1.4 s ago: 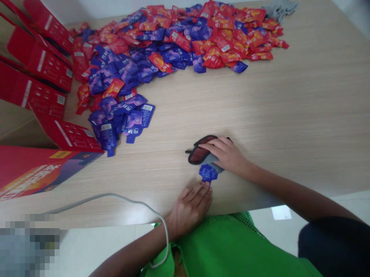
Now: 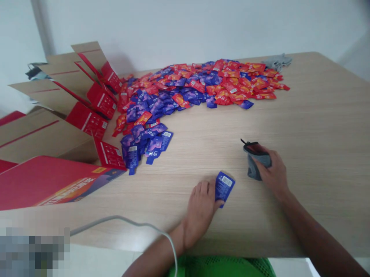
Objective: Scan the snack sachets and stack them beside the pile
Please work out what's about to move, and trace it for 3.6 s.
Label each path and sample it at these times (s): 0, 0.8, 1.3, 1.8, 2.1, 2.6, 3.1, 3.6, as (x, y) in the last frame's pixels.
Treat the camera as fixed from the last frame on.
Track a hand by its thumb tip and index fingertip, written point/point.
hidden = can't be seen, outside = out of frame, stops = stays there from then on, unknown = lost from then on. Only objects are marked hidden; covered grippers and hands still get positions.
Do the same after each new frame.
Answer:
dark sunglasses with grey cloth: (257, 158) (255, 160) (253, 160) (253, 161) (253, 161) (250, 161) (246, 160) (246, 160)
purple snack sachet: (224, 187) (146, 141) (145, 142) (149, 140) (151, 139) stops
left hand: (224, 201)/(216, 180) (144, 140)/(140, 140) (147, 147)/(138, 141) (151, 147)/(143, 142) (162, 147)/(157, 140) (178, 137)/(175, 132) (193, 107)/(187, 98) (186, 112)/(187, 105)
right hand: (255, 158)/(258, 147) (254, 159)/(256, 150) (253, 160)/(254, 151) (252, 160)/(253, 150) (252, 160)/(252, 150) (250, 160)/(250, 151) (246, 160)/(246, 150) (246, 161)/(247, 151)

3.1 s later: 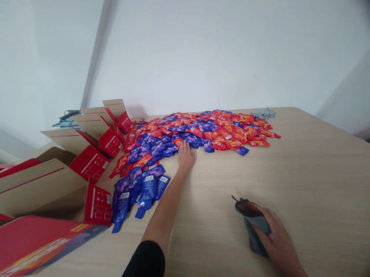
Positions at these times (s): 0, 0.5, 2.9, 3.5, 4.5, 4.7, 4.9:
dark sunglasses with grey cloth: (253, 221) (254, 222) outside outside (220, 218) outside (218, 240)
red-orange snack sachet: (179, 142) (182, 145) (222, 256) (222, 257) outside (221, 256) outside
left hand: (193, 152)/(188, 143) (186, 155)/(188, 149) outside outside outside outside outside
right hand: (254, 222)/(251, 207) (254, 223)/(252, 208) outside outside (226, 231)/(217, 216) outside (221, 249)/(211, 232)

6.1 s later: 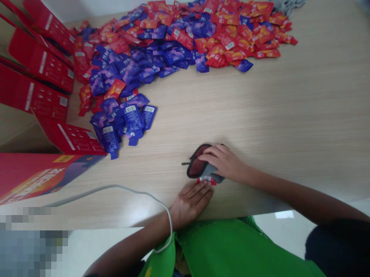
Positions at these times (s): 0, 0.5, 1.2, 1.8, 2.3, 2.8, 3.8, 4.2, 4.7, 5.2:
dark sunglasses with grey cloth: (204, 163) (203, 183) (202, 167) (201, 184) (225, 125) (252, 134) (252, 138) (211, 168) (206, 176) (220, 146)
red-orange snack sachet: (207, 180) (207, 167) (207, 148) (209, 158) (207, 166) (208, 168) (220, 165) (221, 160) (221, 154) (216, 167)
right hand: (208, 166)/(198, 159) (206, 182)/(197, 177) (206, 170)/(196, 164) (206, 185)/(195, 179) (225, 128)/(225, 114) (250, 135)/(257, 122) (249, 140)/(255, 125) (214, 171)/(205, 163) (213, 177)/(202, 170) (223, 152)/(218, 136)

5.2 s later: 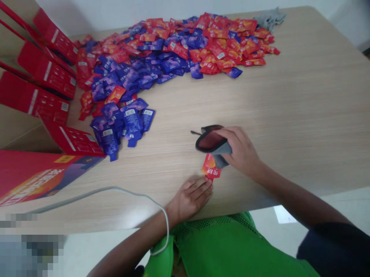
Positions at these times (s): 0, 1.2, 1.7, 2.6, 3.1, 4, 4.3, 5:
dark sunglasses with grey cloth: (213, 143) (208, 147) (241, 125) (241, 125) (238, 126) (238, 127) (238, 127) (248, 121)
red-orange snack sachet: (212, 165) (212, 167) (215, 161) (182, 136) (104, 122) (107, 124) (96, 117) (181, 103)
left hand: (209, 197)/(213, 189) (208, 196)/(213, 189) (218, 182)/(211, 161) (177, 143)/(177, 140) (111, 126)/(105, 122) (121, 129)/(109, 125) (99, 130)/(97, 126) (179, 105)/(175, 110)
right hand: (217, 149)/(211, 134) (213, 150)/(205, 141) (239, 125)/(245, 113) (239, 124)/(243, 113) (238, 125)/(241, 115) (236, 125)/(239, 116) (236, 125)/(238, 116) (247, 118)/(251, 111)

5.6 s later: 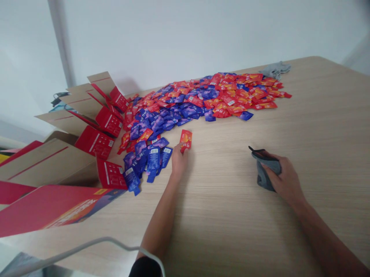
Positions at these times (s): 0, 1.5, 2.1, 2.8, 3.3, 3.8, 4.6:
dark sunglasses with grey cloth: (267, 167) (258, 166) (261, 165) (268, 164) (231, 235) (230, 226) (232, 230)
purple snack sachet: (209, 115) (209, 114) (222, 157) (236, 222) (235, 204) (235, 197) (234, 202)
left hand: (187, 149)/(184, 143) (212, 122)/(212, 114) (225, 171)/(225, 162) (239, 274)/(244, 254) outside/(245, 266) outside/(245, 266) outside/(245, 267)
right hand: (264, 165)/(267, 155) (258, 163)/(259, 155) (259, 162)/(262, 153) (266, 162)/(271, 152) (236, 239)/(223, 230) (238, 234)/(225, 218) (235, 237)/(224, 225)

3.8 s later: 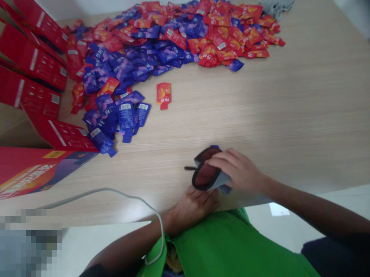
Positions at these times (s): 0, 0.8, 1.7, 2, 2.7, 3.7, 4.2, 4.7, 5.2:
dark sunglasses with grey cloth: (210, 169) (210, 173) (212, 136) (209, 181) (209, 182) (211, 136) (209, 168) (209, 178) (212, 134)
purple snack sachet: (214, 148) (214, 152) (214, 168) (214, 164) (214, 158) (214, 167) (212, 147) (213, 152) (213, 166)
right hand: (216, 174)/(206, 164) (212, 177)/(203, 171) (216, 142)/(208, 131) (214, 183)/(205, 175) (214, 187)/(205, 179) (217, 143)/(208, 132) (212, 173)/(203, 166) (216, 181)/(205, 172) (216, 140)/(209, 127)

